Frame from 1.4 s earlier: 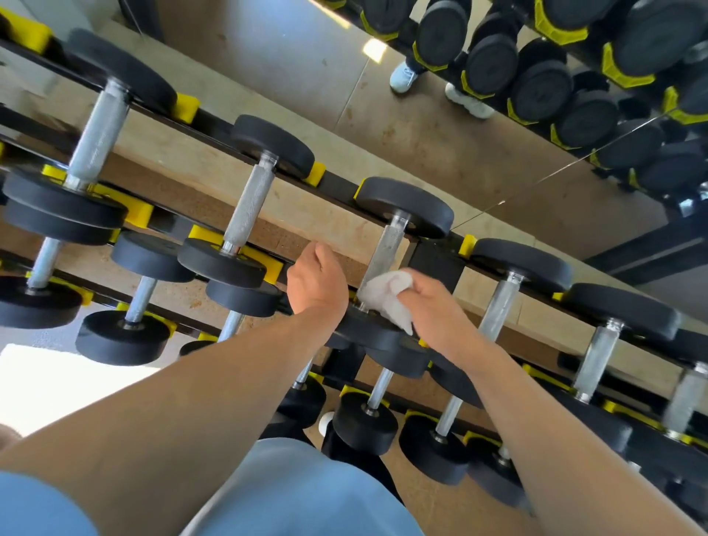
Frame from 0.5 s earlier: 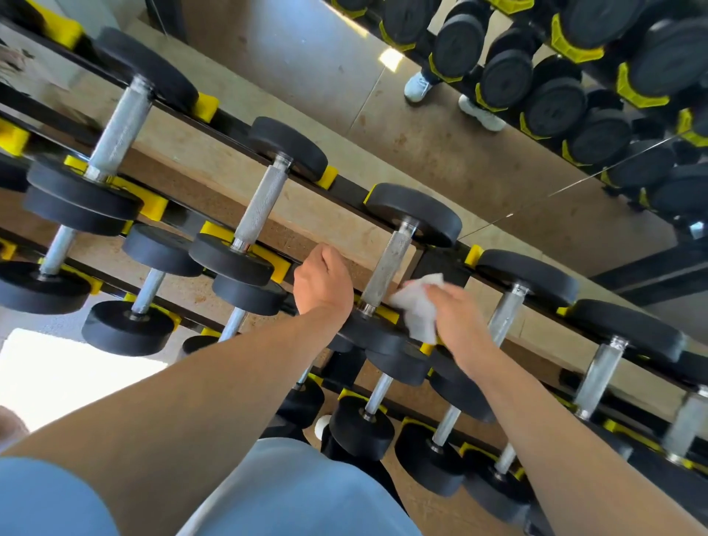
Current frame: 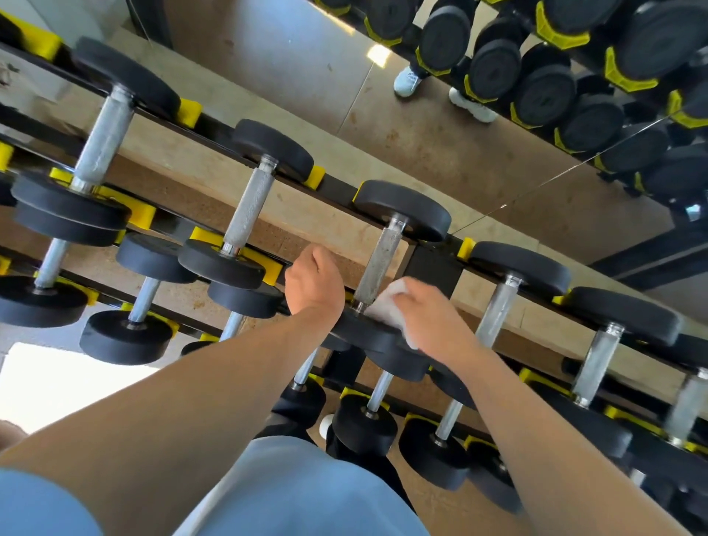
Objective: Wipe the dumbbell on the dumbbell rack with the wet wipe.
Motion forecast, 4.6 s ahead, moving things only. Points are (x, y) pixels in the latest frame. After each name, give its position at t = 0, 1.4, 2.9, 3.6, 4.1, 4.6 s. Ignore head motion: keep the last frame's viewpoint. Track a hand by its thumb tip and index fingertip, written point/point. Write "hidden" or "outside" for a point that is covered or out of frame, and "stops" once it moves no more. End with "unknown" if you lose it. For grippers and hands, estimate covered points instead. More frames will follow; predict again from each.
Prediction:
white wet wipe: (388, 306) (435, 340) (439, 356) (420, 267) (376, 315) (353, 282)
left hand: (313, 253)/(332, 265) (431, 338)/(418, 335) (443, 342)/(433, 348) (343, 238)/(347, 249) (310, 242)/(325, 265) (301, 240)/(322, 264)
right hand: (397, 290)/(390, 298) (462, 322)/(438, 319) (451, 325)/(458, 317) (425, 251)/(436, 249) (381, 316)/(367, 310) (367, 280)/(356, 276)

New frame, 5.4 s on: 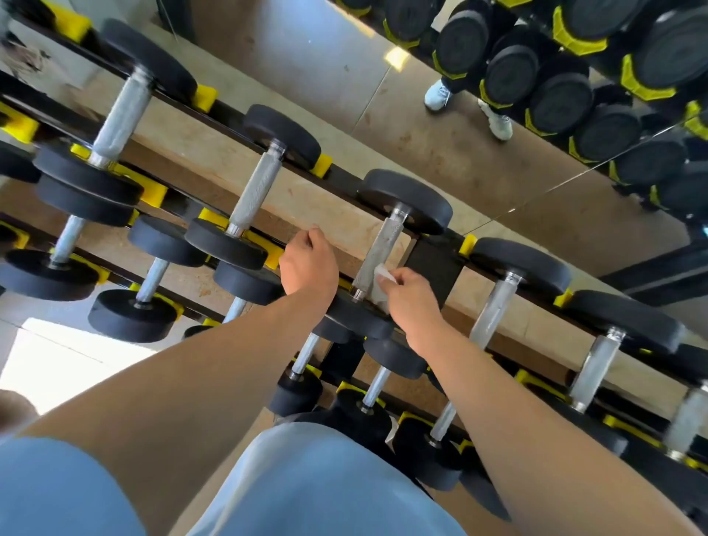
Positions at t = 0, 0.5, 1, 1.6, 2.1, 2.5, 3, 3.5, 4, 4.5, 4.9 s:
white wet wipe: (382, 281) (398, 274) (405, 281) (389, 286) (365, 288) (381, 289) (406, 282) (382, 260) (362, 272) (401, 280) (394, 268)
right hand: (381, 274)/(378, 278) (401, 267)/(397, 268) (414, 261)/(409, 262) (395, 272)/(390, 275) (373, 297)/(368, 300) (383, 286)/(380, 288) (414, 270)/(408, 272) (405, 247)/(398, 235) (370, 293)/(361, 271) (407, 271)/(404, 273) (411, 250)/(406, 253)

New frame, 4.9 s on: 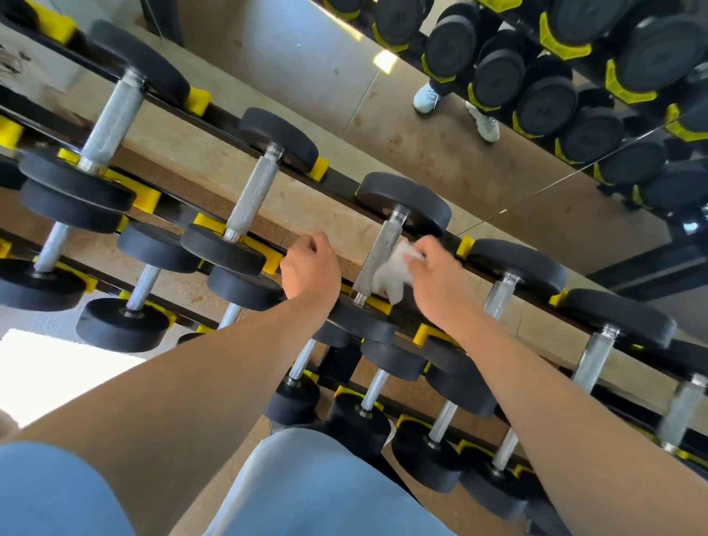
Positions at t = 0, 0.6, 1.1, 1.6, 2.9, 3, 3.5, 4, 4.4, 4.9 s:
white wet wipe: (395, 271) (370, 228) (420, 277) (384, 300) (415, 243) (406, 224) (405, 229) (391, 242) (388, 303) (531, 386)
left hand: (314, 231)/(328, 251) (306, 229)/(327, 252) (306, 227)/(328, 253) (308, 230)/(329, 253) (309, 230)/(328, 252) (308, 230)/(327, 252) (309, 230)/(328, 249) (312, 230)/(329, 250) (308, 233)/(326, 251) (485, 333)/(488, 351)
right hand: (412, 252)/(407, 255) (366, 254)/(361, 245) (434, 268)/(426, 272) (390, 292)/(383, 301) (417, 233)/(418, 233) (397, 226)/(396, 225) (407, 234)/(400, 229) (384, 260)/(377, 251) (393, 304)/(383, 310) (546, 369)/(534, 380)

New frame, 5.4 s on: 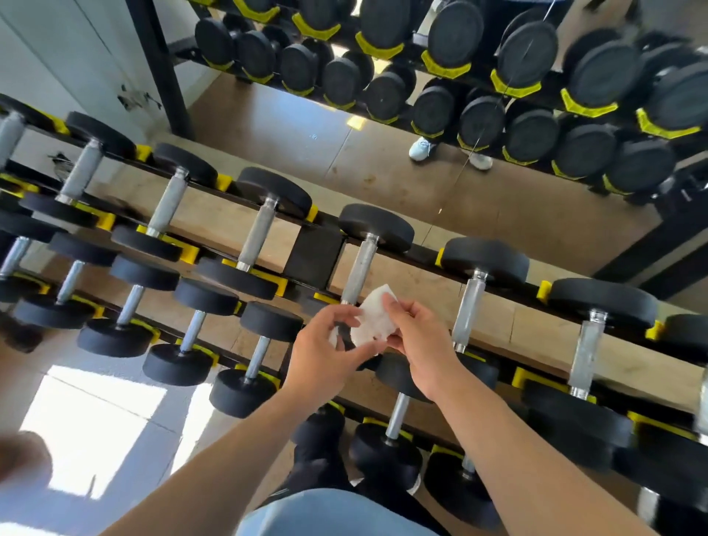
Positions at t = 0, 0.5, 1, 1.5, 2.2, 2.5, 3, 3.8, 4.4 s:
white wet wipe: (373, 317) (357, 284) (348, 286) (365, 313) (368, 319) (369, 324) (369, 308) (350, 312) (343, 317)
crumpled white wipe: (334, 337) (311, 342) (296, 309) (305, 335) (339, 352) (337, 341) (335, 334) (312, 332) (297, 331)
left hand: (383, 340)/(362, 313) (332, 296)/(344, 309) (309, 275)/(314, 281) (316, 291)/(311, 298) (364, 309)/(368, 312) (342, 300)/(353, 304) (355, 294)/(367, 296) (346, 298)/(349, 296) (313, 291)/(336, 295)
right hand: (386, 293)/(380, 299) (383, 262)/(373, 260) (370, 283)/(379, 282) (382, 279)/(384, 283) (370, 316)/(376, 303) (397, 321)/(392, 307) (361, 330)/(370, 310) (367, 292)/(365, 294) (369, 322)/(363, 321)

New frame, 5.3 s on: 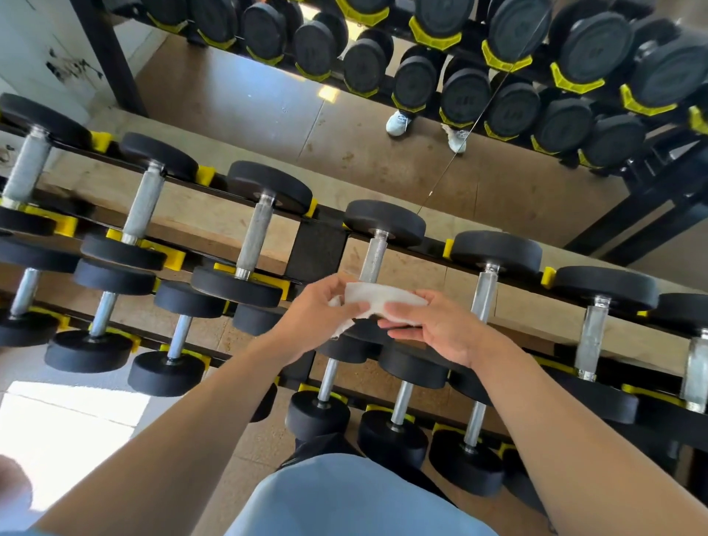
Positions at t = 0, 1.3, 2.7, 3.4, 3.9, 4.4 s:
white wet wipe: (382, 300) (377, 242) (370, 269) (376, 300) (395, 311) (406, 297)
left hand: (366, 299)/(364, 289) (341, 268)/(341, 279) (323, 263)/(330, 273) (325, 264)/(333, 272) (326, 265)/(332, 274) (332, 259)/(334, 271)
right hand: (385, 312)/(381, 301) (371, 233)/(384, 244) (377, 285)/(359, 263) (370, 303)/(369, 314) (397, 315)/(386, 314) (416, 285)/(404, 282)

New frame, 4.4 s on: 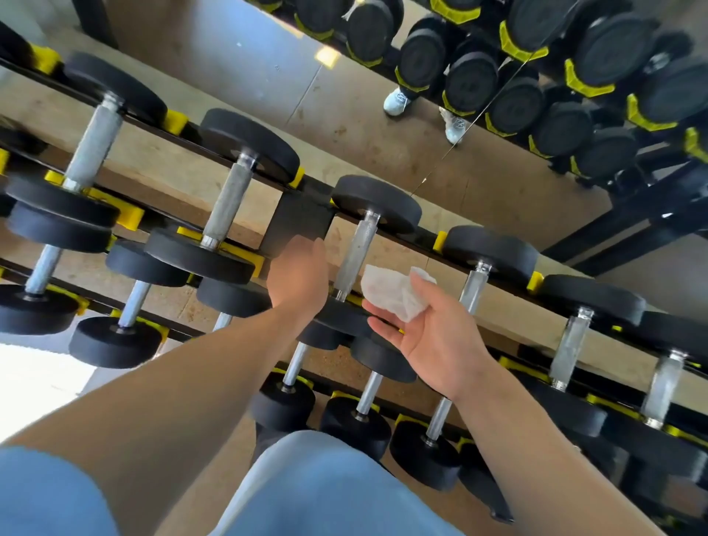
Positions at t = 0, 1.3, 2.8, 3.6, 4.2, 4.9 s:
white wet wipe: (395, 291) (389, 236) (358, 290) (341, 287) (328, 285) (369, 260)
left hand: (315, 238)/(315, 251) (306, 245)/(313, 251) (288, 245)/(305, 254) (280, 242)/(298, 248) (280, 246)/(299, 253) (287, 244)/(307, 253)
right hand: (408, 279)/(394, 274) (385, 241)/(391, 224) (368, 282)/(357, 279) (340, 259)/(335, 250) (329, 282)/(329, 285) (378, 255)/(372, 253)

